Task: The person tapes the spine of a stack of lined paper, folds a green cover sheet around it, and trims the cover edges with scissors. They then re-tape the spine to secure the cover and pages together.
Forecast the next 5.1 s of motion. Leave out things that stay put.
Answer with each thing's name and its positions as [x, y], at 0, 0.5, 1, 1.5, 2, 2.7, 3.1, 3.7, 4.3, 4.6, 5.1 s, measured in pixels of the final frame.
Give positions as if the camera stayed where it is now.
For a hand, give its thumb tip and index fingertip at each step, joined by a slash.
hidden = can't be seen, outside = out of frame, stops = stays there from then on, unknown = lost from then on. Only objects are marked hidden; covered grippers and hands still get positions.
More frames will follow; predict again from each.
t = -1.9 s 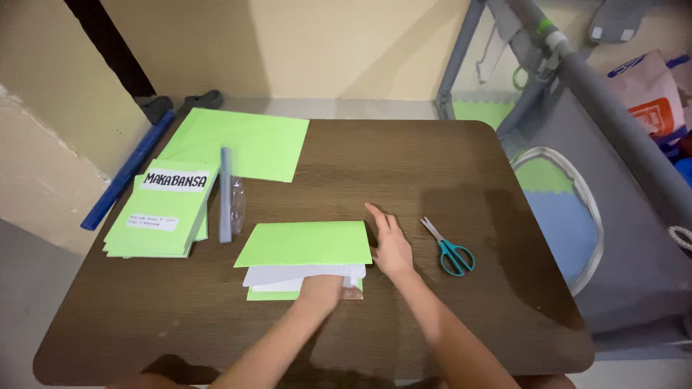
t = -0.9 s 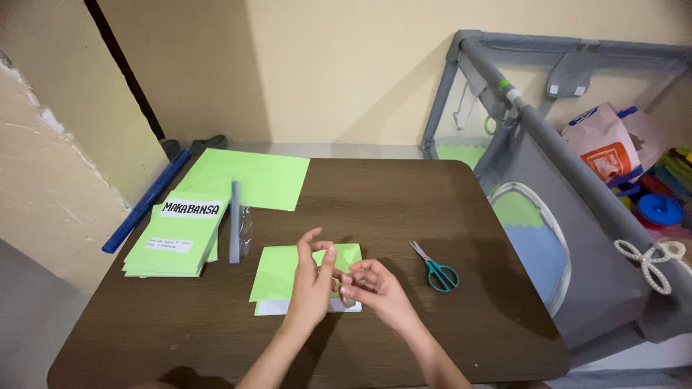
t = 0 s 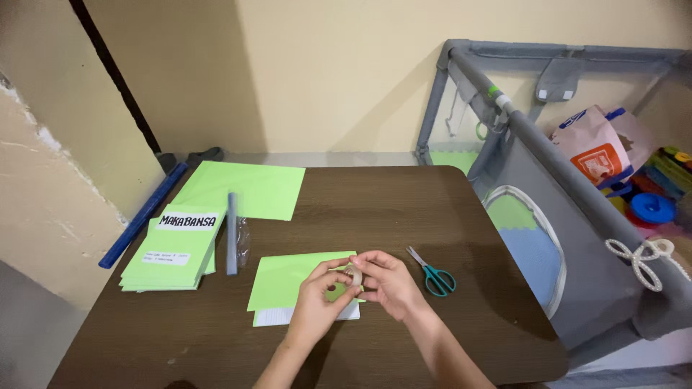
roll of clear tape: [353, 278] [349, 285] [348, 300] [348, 301] [336, 310] [326, 300] [319, 304] [317, 301] [315, 305] [320, 308] [323, 314]
teal-handled scissors: [430, 273] [430, 273] [430, 273] [430, 273] [429, 276] [428, 279] [394, 269] [363, 281] [387, 276] [420, 272] [425, 267]
left hand: [356, 290]/[350, 285] [353, 285]/[351, 293] [351, 277]/[341, 278] [362, 285]/[354, 284] [358, 297]/[358, 254] [333, 278]/[339, 250] [326, 281]/[334, 251] [325, 281]/[332, 251] [322, 284]/[323, 239] [323, 286]/[318, 233] [330, 292]/[332, 241]
right hand: [359, 258]/[355, 261] [359, 249]/[361, 249] [357, 243]/[360, 240] [359, 245]/[361, 245] [390, 254]/[398, 240] [433, 292]/[447, 291] [400, 279]/[410, 285] [369, 293]/[387, 300] [383, 288]/[401, 291] [426, 282]/[438, 276] [377, 252]/[376, 264]

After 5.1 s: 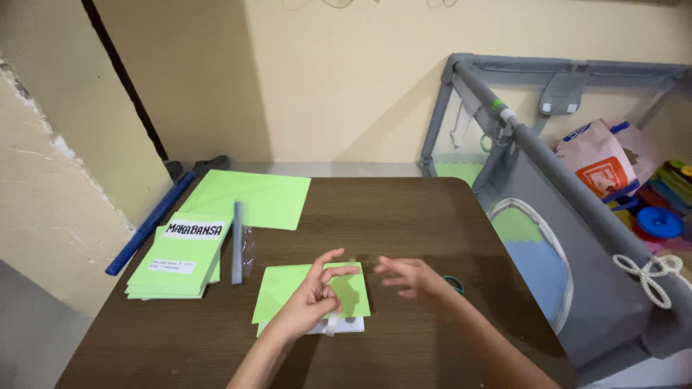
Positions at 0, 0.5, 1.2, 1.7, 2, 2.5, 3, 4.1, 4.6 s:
roll of clear tape: [331, 324] [320, 333] [285, 332] hidden hidden hidden hidden hidden hidden
left hand: [338, 301]/[341, 251] [332, 315]/[345, 260] [310, 291]/[318, 282] [328, 325]/[334, 321] [342, 342]/[355, 323] [361, 332]/[361, 304] [363, 336]/[358, 291] [356, 341]/[356, 300] [355, 341]/[358, 303]
right hand: [384, 263]/[383, 274] [366, 260]/[362, 261] [360, 345]/[333, 272] [354, 312]/[334, 255] [353, 302]/[329, 253] [355, 276]/[335, 226] [402, 243]/[390, 237] [366, 309]/[362, 309] [363, 309]/[360, 310]

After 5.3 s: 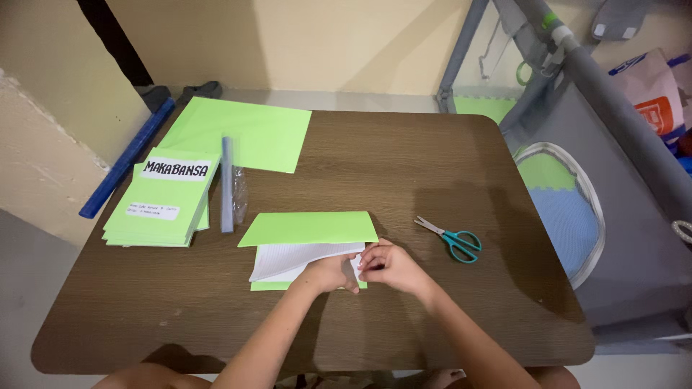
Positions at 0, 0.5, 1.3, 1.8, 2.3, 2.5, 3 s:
roll of clear tape: hidden hidden hidden hidden [322, 280] [313, 275] [364, 258]
left hand: [356, 296]/[359, 257] [356, 297]/[355, 256] [356, 297]/[350, 260] [356, 297]/[348, 263] [368, 267]/[357, 235] [360, 258]/[357, 235] [366, 210]/[351, 183]
right hand: [363, 279]/[361, 268] [359, 286]/[360, 264] [355, 272]/[374, 214] [368, 246]/[380, 200] [380, 247]/[390, 215] [395, 253]/[397, 230] [378, 239]/[380, 221]

